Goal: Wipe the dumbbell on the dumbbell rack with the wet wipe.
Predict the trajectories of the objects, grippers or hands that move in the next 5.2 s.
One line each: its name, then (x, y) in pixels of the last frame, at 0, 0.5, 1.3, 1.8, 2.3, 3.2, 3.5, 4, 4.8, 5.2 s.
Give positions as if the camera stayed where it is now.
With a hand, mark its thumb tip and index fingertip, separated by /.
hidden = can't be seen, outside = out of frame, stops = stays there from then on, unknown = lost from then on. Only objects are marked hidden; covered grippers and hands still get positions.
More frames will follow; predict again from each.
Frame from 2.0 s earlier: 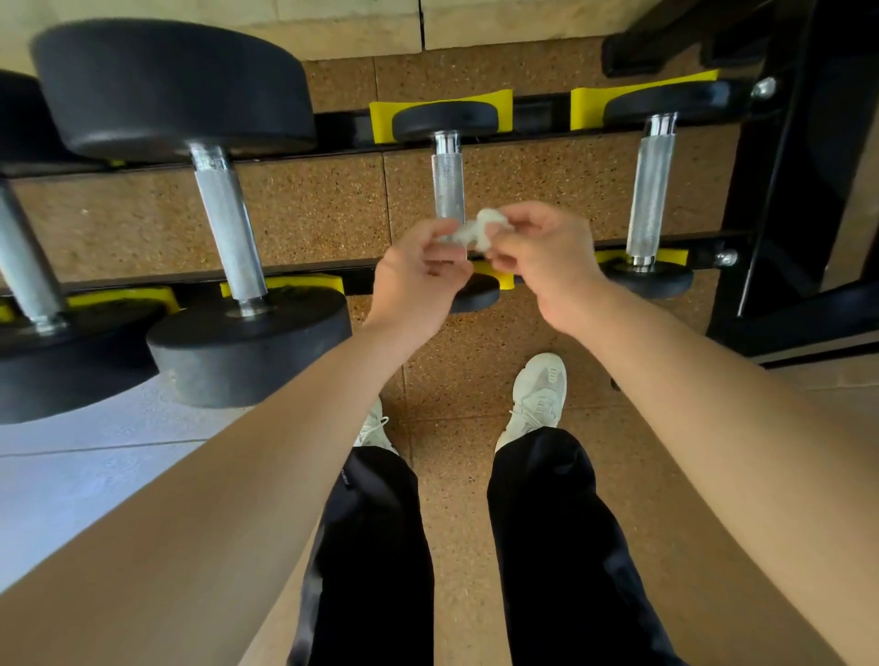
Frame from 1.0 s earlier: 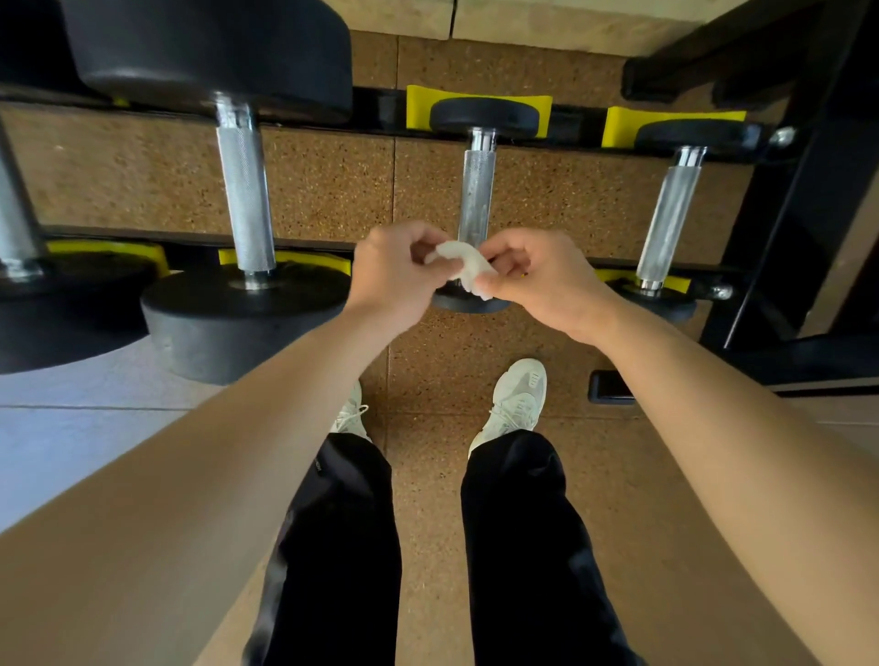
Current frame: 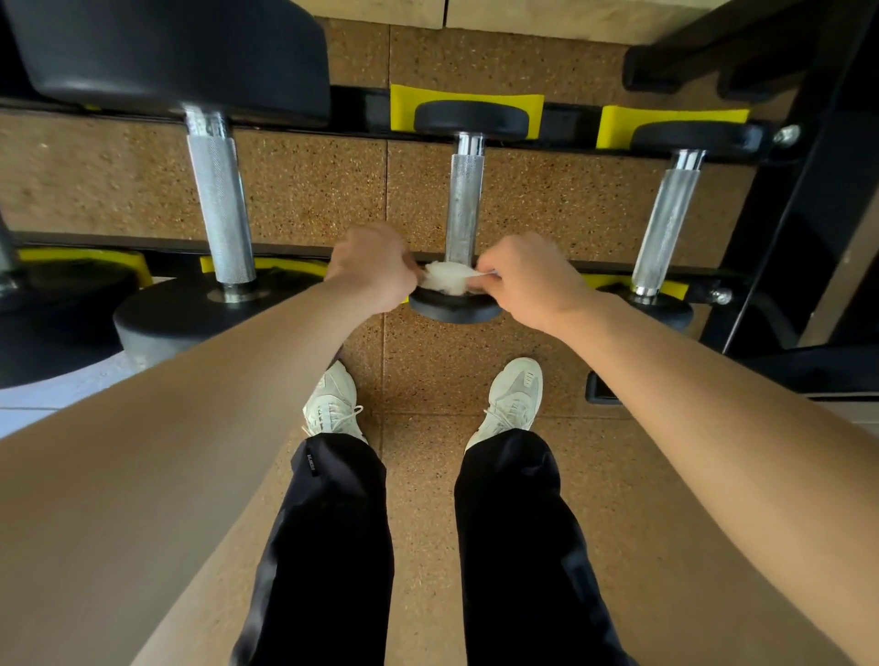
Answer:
white wet wipe: (448, 277) (468, 232) (445, 160) (474, 239) (470, 274) (485, 152) (447, 155) (450, 175) (474, 274) (472, 274)
left hand: (422, 270)/(405, 269) (424, 212)/(417, 218) (386, 159)/(386, 167) (412, 252)/(402, 252) (406, 276)/(388, 269) (446, 171)/(453, 162) (441, 159)/(436, 160) (423, 184)/(426, 181) (414, 277)/(420, 284) (423, 271)/(417, 280)
right hand: (469, 282)/(489, 295) (496, 219)/(507, 239) (487, 144)/(484, 177) (499, 241)/(508, 265) (521, 268)/(521, 260) (480, 180)/(467, 154) (482, 171)/(476, 151) (483, 198)/(486, 170) (483, 289)/(493, 291) (488, 287)/(492, 285)

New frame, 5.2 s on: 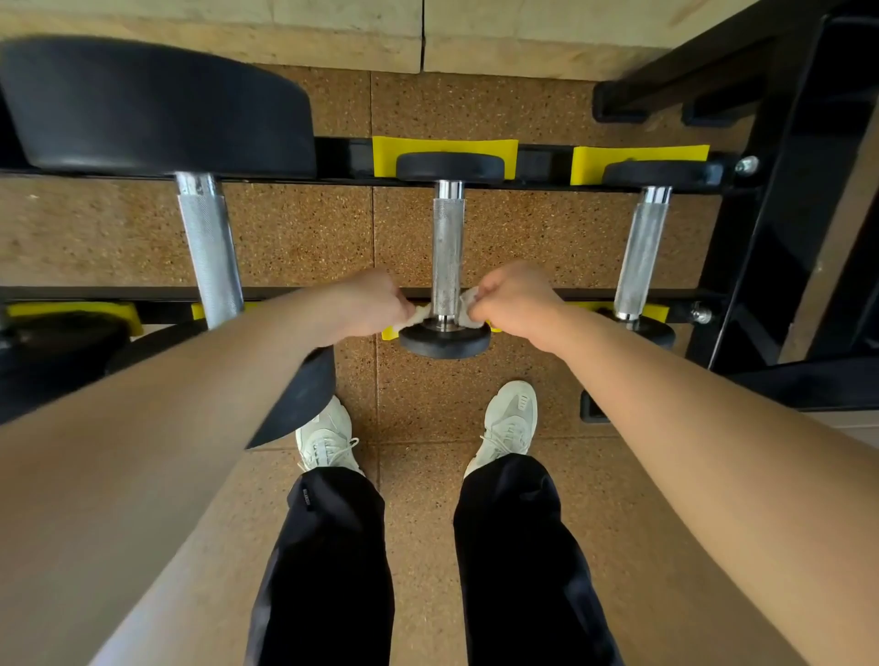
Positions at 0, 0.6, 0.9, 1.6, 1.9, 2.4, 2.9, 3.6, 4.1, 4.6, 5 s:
white wet wipe: (459, 309) (467, 259) (430, 219) (445, 221) (428, 266) (344, 332) (109, 274) (212, 237) (234, 316) (205, 327) (159, 313)
left hand: (411, 308)/(406, 318) (410, 256)/(415, 260) (404, 221)/(412, 223) (458, 243)/(463, 253) (439, 305)/(442, 316) (336, 315)/(338, 323) (112, 287)/(90, 258) (210, 260)/(212, 241) (216, 317)/(219, 314) (207, 335)/(202, 344) (143, 319)/(136, 310)
right hand: (475, 321)/(479, 318) (482, 261)/(483, 247) (468, 240)/(471, 220) (470, 232)/(458, 212) (481, 293)/(473, 279) (380, 327)/(365, 309) (183, 400)/(207, 358) (202, 409)/(219, 359) (211, 409)/(228, 361) (201, 396)/(224, 368) (179, 315)/(185, 294)

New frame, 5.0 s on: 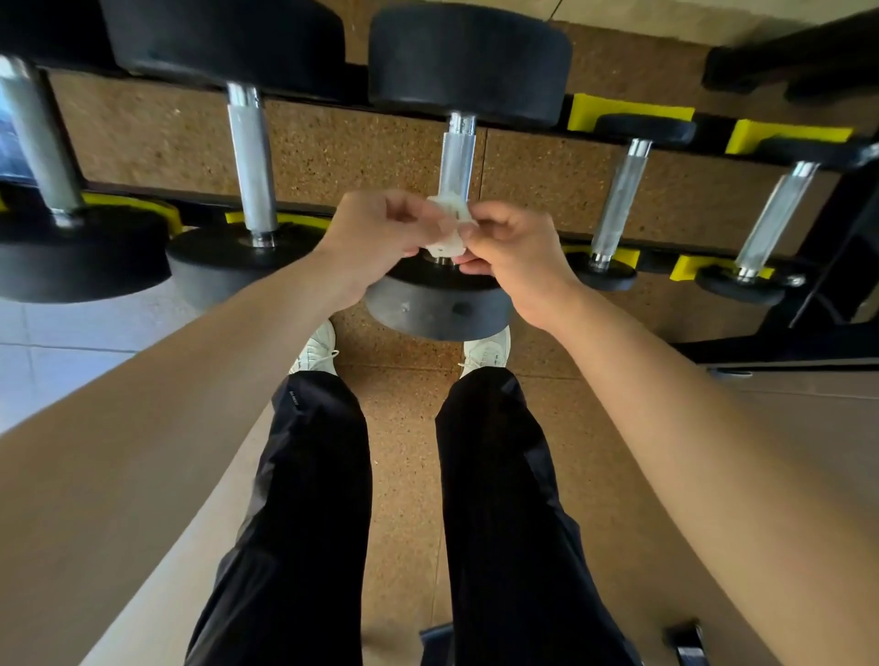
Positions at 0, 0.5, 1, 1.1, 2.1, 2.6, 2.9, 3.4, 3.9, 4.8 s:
white wet wipe: (448, 227) (424, 257) (418, 251) (453, 255) (450, 130) (479, 152) (447, 194) (450, 254) (430, 232) (477, 137)
left hand: (447, 229)/(438, 222) (383, 244)/(384, 246) (378, 236)/(368, 237) (412, 245)/(410, 249) (400, 130)/(398, 131) (427, 143)/(430, 146) (390, 200)/(393, 206) (401, 233)/(390, 235) (369, 197)/(358, 202) (430, 132)/(430, 143)
right hand: (460, 230)/(456, 214) (459, 259)/(458, 252) (456, 253)/(459, 252) (488, 245)/(490, 247) (492, 130)/(485, 148) (524, 162)/(525, 159) (485, 194)/(484, 193) (490, 250)/(489, 249) (469, 233)/(473, 236) (521, 154)/(521, 156)

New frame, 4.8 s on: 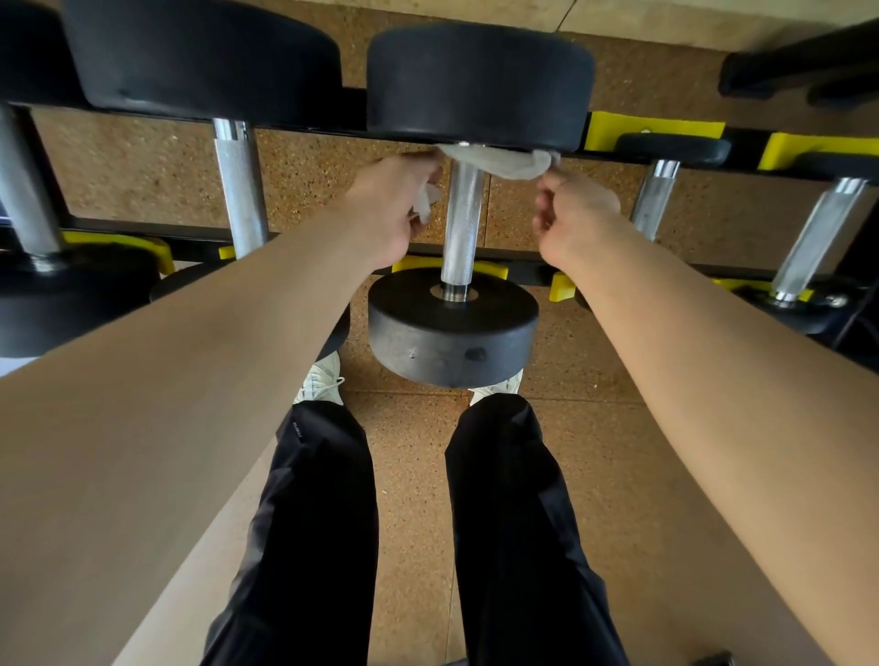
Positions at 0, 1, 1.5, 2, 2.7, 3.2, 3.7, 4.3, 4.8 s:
white wet wipe: (488, 162) (434, 154) (441, 157) (446, 182) (473, 277) (455, 231) (440, 150) (546, 181) (486, 178)
left hand: (436, 159)/(436, 170) (397, 155)/(416, 148) (394, 162)/(400, 158) (345, 180)/(347, 185) (376, 289)/(377, 291) (381, 221)/(376, 226) (343, 138)/(353, 144) (373, 210)/(382, 203) (461, 266)/(467, 243)
right hand: (536, 179)/(536, 179) (477, 159)/(467, 159) (490, 171)/(496, 170) (490, 199)/(496, 189) (522, 297)/(534, 292) (522, 239)/(526, 232) (519, 175)/(513, 168) (610, 160)/(589, 158) (556, 116)/(527, 101)

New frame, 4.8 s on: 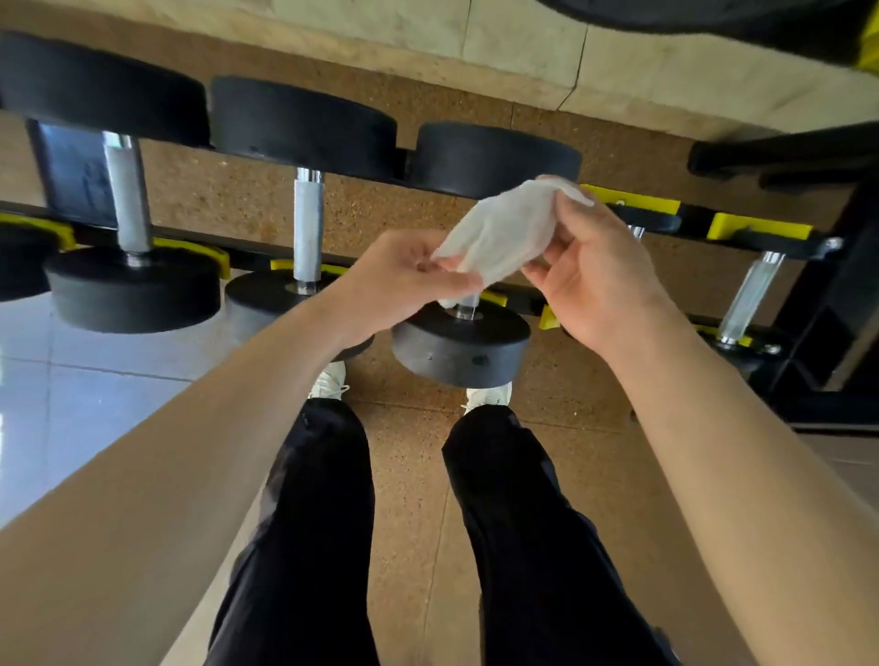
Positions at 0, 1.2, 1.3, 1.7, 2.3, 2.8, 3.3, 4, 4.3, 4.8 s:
white wet wipe: (503, 231) (226, 240) (228, 248) (309, 270) (277, 268) (269, 273) (280, 226) (299, 277) (293, 269) (321, 287)
left hand: (481, 288)/(486, 273) (181, 228)/(205, 224) (219, 242)/(241, 237) (309, 276)/(305, 265) (283, 267)/(278, 262) (263, 263)/(265, 255) (285, 247)/(293, 232) (303, 284)/(312, 281) (282, 266)/(284, 254) (309, 282)/(297, 277)
right hand: (551, 196)/(533, 185) (259, 229)/(244, 228) (256, 221)/(241, 220) (325, 242)/(326, 208) (295, 280)/(289, 278) (252, 287)/(286, 252) (299, 293)/(301, 293) (321, 296)/(334, 243) (313, 267)/(321, 249) (350, 289)/(348, 289)

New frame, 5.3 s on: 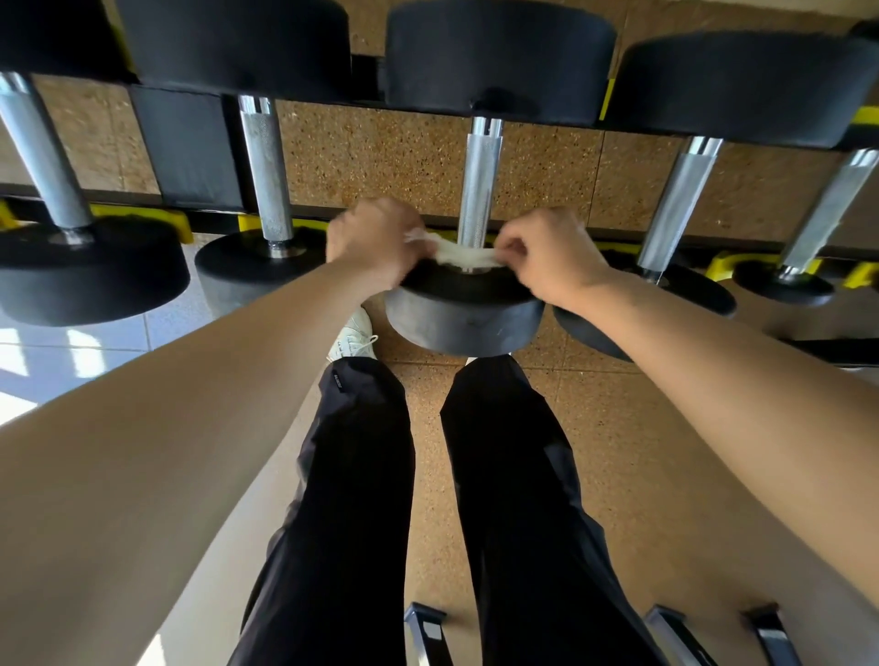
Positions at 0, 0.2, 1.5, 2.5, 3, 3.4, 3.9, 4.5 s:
white wet wipe: (461, 255) (477, 258) (456, 181) (402, 181) (449, 122) (511, 136) (495, 145) (440, 209)
left hand: (436, 239)/(418, 233) (459, 254)/(443, 241) (424, 167)/(400, 166) (374, 159)/(372, 154) (461, 128)/(472, 125) (450, 135)/(454, 138) (442, 145)/(439, 146) (414, 206)/(424, 188)
right hand: (495, 253)/(496, 249) (519, 245)/(520, 245) (506, 165)/(508, 198) (533, 201)/(534, 207) (503, 124)/(491, 124) (539, 140)/(542, 141) (529, 157)/(531, 148) (495, 234)/(504, 222)

